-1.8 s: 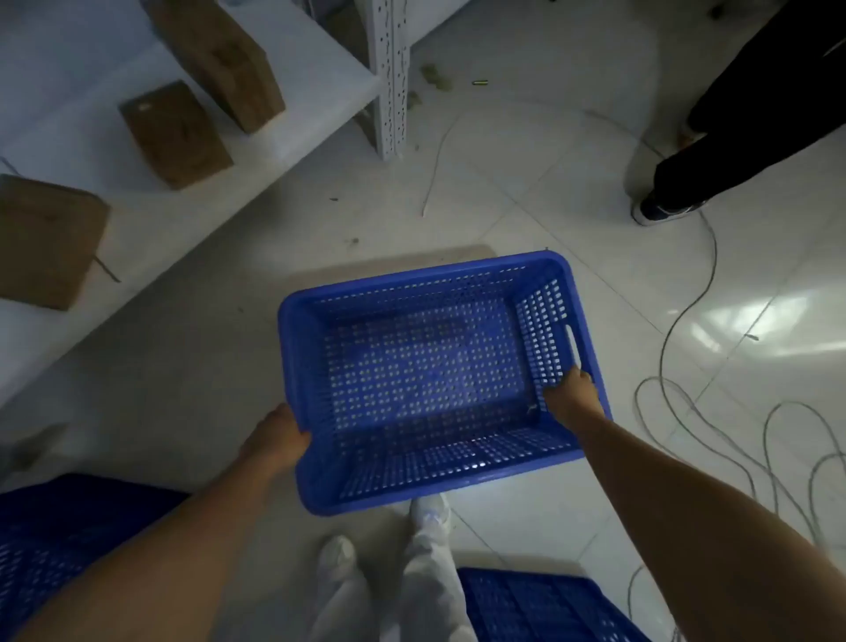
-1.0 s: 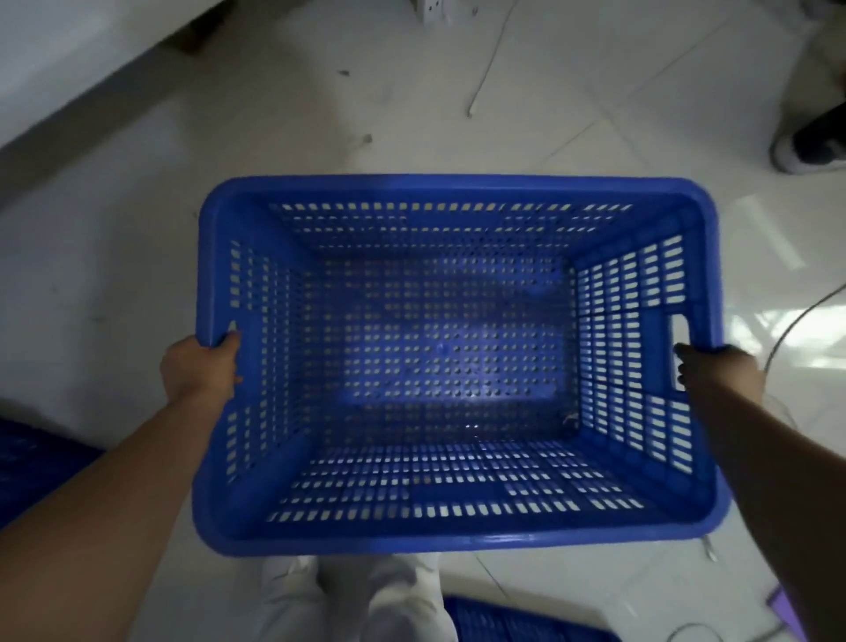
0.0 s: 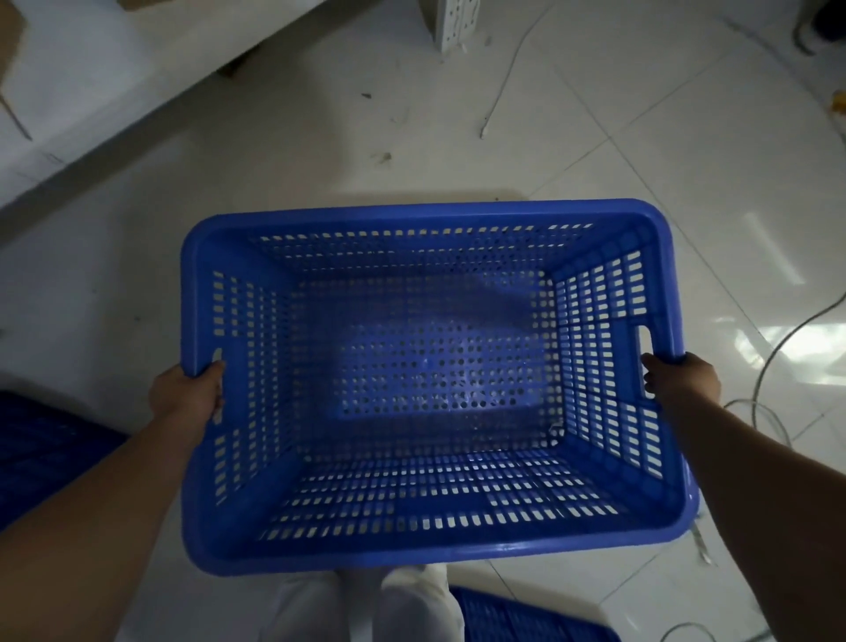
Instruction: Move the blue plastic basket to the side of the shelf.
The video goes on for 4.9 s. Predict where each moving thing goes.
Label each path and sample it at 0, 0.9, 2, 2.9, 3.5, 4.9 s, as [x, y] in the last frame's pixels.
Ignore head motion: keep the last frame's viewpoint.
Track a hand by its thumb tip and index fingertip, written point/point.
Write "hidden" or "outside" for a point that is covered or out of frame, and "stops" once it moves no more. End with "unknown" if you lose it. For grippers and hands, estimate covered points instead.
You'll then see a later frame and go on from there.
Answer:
blue plastic basket: [436, 380] [195, 350] [173, 340] [163, 290] stops
blue plastic basket: [529, 622] [529, 622] [529, 622] [529, 622] [529, 622] outside
left hand: [220, 358]/[216, 375] outside outside outside [314, 507]/[285, 528] outside
right hand: [645, 356]/[653, 364] [324, 238]/[341, 231] [254, 221]/[292, 203] [271, 319]/[281, 327] outside outside

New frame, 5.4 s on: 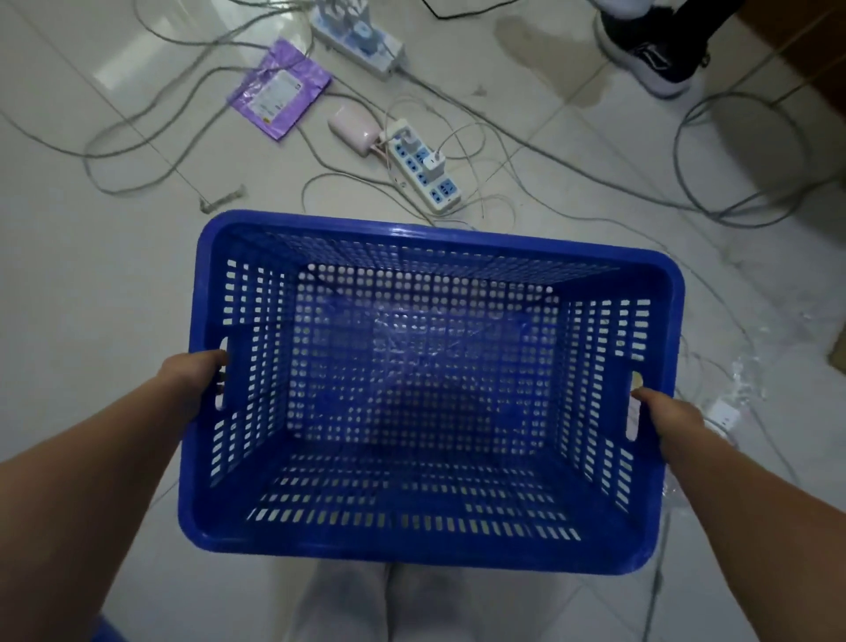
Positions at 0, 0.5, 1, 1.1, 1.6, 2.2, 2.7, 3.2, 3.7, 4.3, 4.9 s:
blue plastic basket: [426, 390] [298, 437] hidden hidden hidden hidden hidden outside outside outside outside
left hand: [229, 359]/[221, 368] outside unknown
right hand: [627, 389]/[640, 405] [638, 289]/[652, 314] unknown

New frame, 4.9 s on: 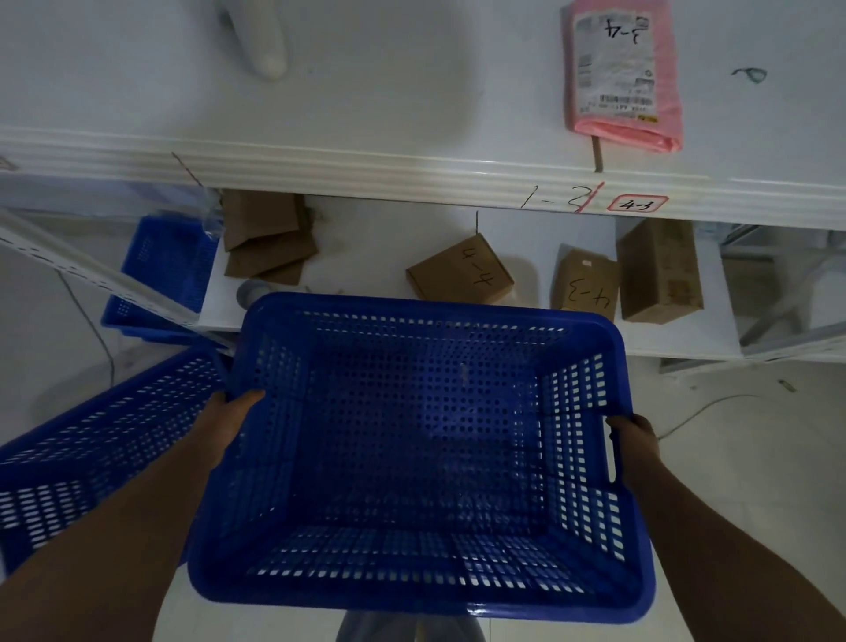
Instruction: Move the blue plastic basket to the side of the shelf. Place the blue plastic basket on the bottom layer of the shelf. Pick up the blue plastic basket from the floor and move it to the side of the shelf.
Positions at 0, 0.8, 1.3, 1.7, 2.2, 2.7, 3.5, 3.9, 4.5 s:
blue plastic basket: [423, 453] [429, 448] [432, 453] [429, 450] [427, 416] [424, 409] [413, 385] stops
left hand: [264, 387]/[240, 395] [290, 412]/[231, 398] [279, 411]/[221, 389] [281, 414]/[223, 391] [407, 557]/[384, 562] [398, 546]/[385, 544] outside unknown
right hand: [608, 420]/[613, 418] [610, 402]/[620, 399] [605, 404]/[620, 398] [606, 404]/[625, 403] [474, 558]/[483, 552] [466, 548]/[475, 546] [112, 511]/[150, 496] outside outside

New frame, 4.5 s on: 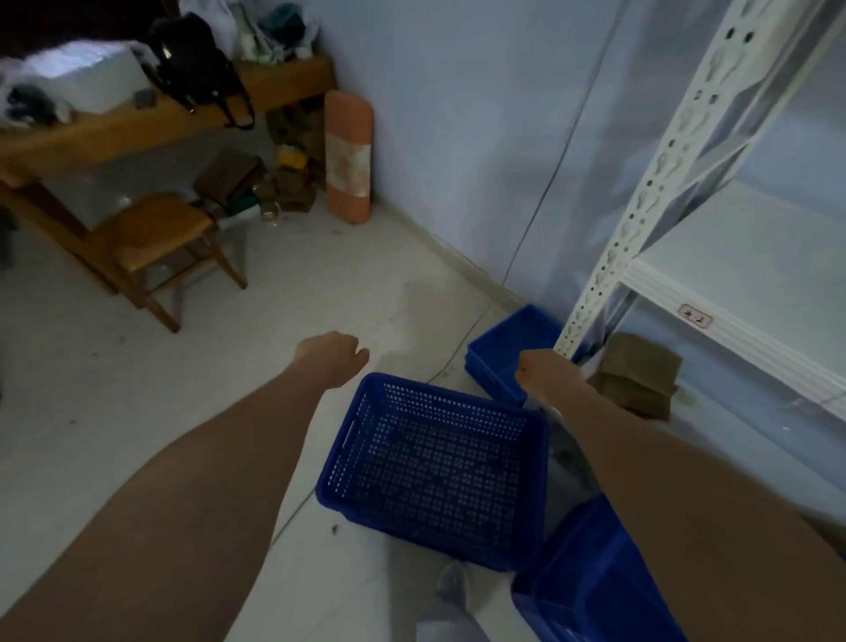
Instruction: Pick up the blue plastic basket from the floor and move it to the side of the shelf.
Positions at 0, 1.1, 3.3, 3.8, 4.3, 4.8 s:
blue plastic basket: [439, 470] [437, 455] [607, 499] outside outside outside
left hand: [365, 346]/[345, 354] [360, 418]/[350, 424] [426, 293]/[412, 302] [684, 439]/[672, 460] [786, 483]/[776, 500] [800, 495]/[785, 500]
right hand: [522, 368]/[525, 380] [522, 463]/[518, 457] outside unknown

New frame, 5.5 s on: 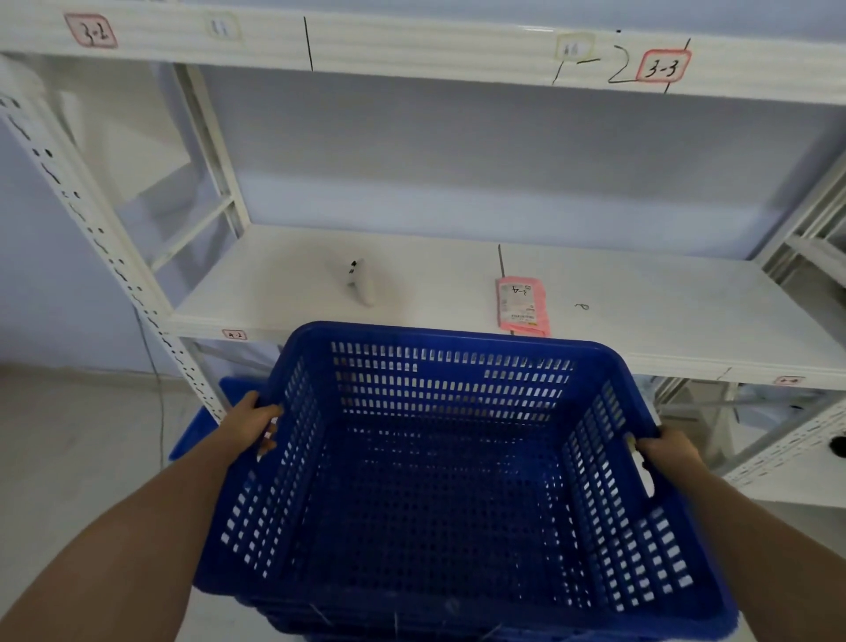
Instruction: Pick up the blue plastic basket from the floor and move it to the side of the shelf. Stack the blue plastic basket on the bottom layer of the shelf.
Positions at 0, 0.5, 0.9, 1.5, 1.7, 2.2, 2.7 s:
left hand: [276, 412]/[271, 409] [272, 415]/[271, 418] [274, 412]/[274, 408] [276, 423]/[268, 411] [280, 412]/[268, 406] [294, 452]/[259, 414] [440, 574]/[407, 608]
right hand: [634, 443]/[647, 448] [648, 459]/[656, 456] [645, 451]/[655, 449] [645, 457]/[658, 453] [643, 448]/[655, 447] [620, 484]/[663, 455] [490, 571]/[516, 620]

